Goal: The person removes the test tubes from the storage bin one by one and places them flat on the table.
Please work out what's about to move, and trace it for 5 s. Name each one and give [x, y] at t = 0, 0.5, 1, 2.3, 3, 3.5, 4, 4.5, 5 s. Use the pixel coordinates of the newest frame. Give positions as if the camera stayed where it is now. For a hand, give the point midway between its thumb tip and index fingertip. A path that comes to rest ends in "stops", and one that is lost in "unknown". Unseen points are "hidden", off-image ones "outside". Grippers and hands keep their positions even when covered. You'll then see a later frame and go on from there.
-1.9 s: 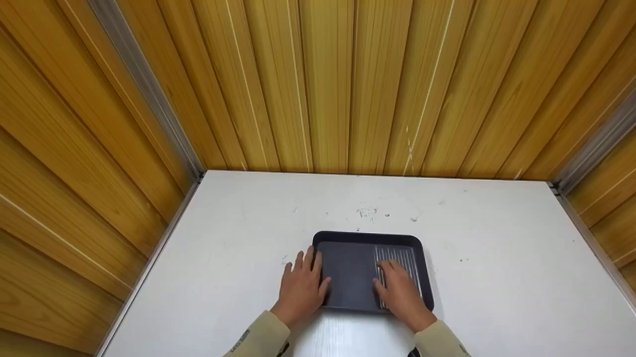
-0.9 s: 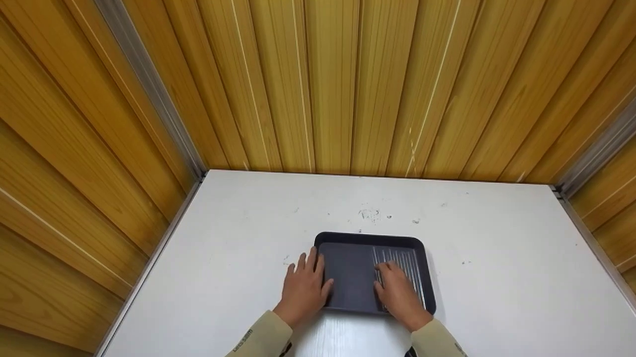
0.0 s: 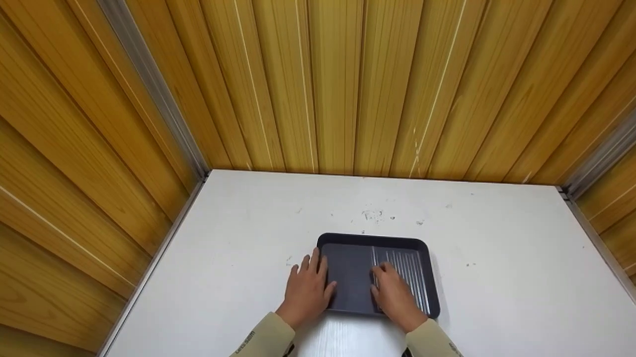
clear glass test tube: [377, 278] [376, 278] [377, 276] [380, 274] [384, 272] [388, 272] [391, 272] [393, 272] [397, 272]
right hand: [376, 281] [377, 280] [377, 279] [379, 278] [384, 277] [387, 276] [389, 276] [391, 276] [395, 276]

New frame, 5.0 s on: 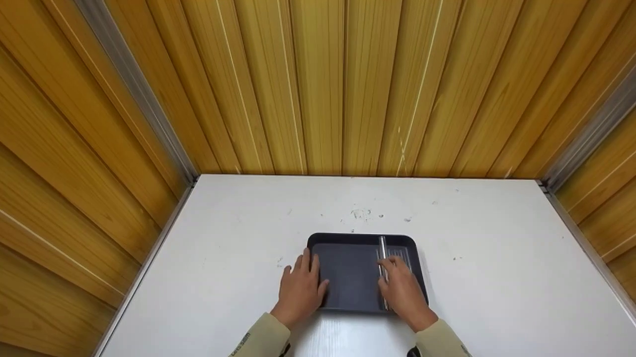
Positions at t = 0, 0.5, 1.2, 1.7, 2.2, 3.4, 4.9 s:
clear glass test tube: [386, 269] [389, 268] [395, 268] [399, 267] [403, 267] [413, 265] [423, 267]
right hand: [384, 272] [386, 272] [393, 269] [396, 268] [399, 267] [412, 261] [423, 261]

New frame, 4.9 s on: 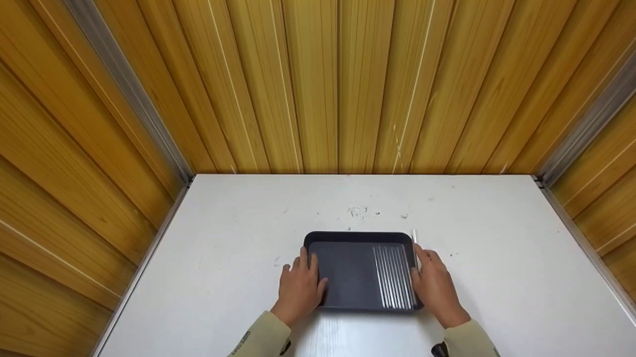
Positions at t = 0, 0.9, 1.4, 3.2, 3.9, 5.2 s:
right hand: [420, 258] [426, 263] [428, 264] [428, 273] [427, 269] [422, 262]

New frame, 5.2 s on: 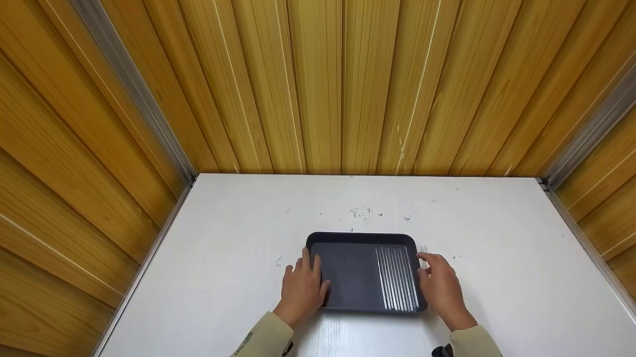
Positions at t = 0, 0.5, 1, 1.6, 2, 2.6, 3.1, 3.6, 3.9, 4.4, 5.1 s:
right hand: [425, 265] [421, 263] [415, 262] [405, 264] [396, 265] [387, 270] [384, 272] [379, 276] [376, 279] [372, 282] [370, 283]

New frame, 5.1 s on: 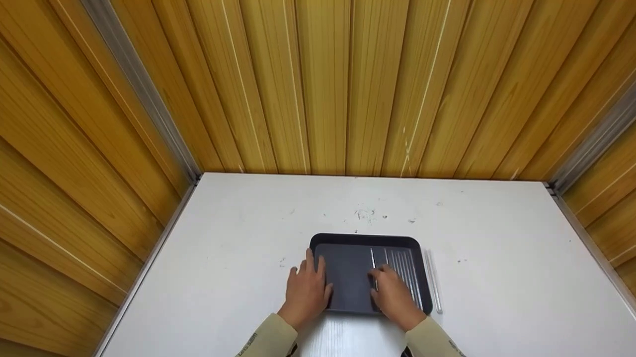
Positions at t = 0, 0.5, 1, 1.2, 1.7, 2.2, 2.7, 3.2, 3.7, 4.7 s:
clear glass test tube: [376, 278] [377, 278] [380, 278] [381, 278] [384, 277] [387, 276] [389, 276] [394, 276] [399, 275] [414, 274]
right hand: [374, 285] [374, 285] [378, 283] [379, 282] [382, 282] [386, 281] [389, 280] [393, 279] [398, 278] [409, 277]

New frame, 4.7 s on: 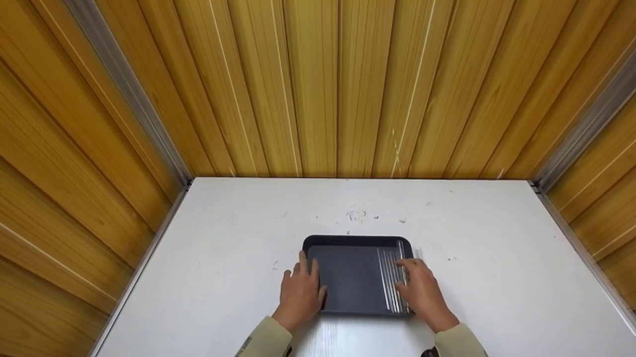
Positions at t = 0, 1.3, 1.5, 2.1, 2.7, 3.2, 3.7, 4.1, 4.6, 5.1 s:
clear glass test tube: [405, 273] [420, 272] [421, 273] [426, 276] [430, 277] stops
right hand: [401, 276] [419, 273] [420, 273] [426, 275] [430, 276] [432, 277] [434, 279] [435, 278] [436, 272] [431, 271]

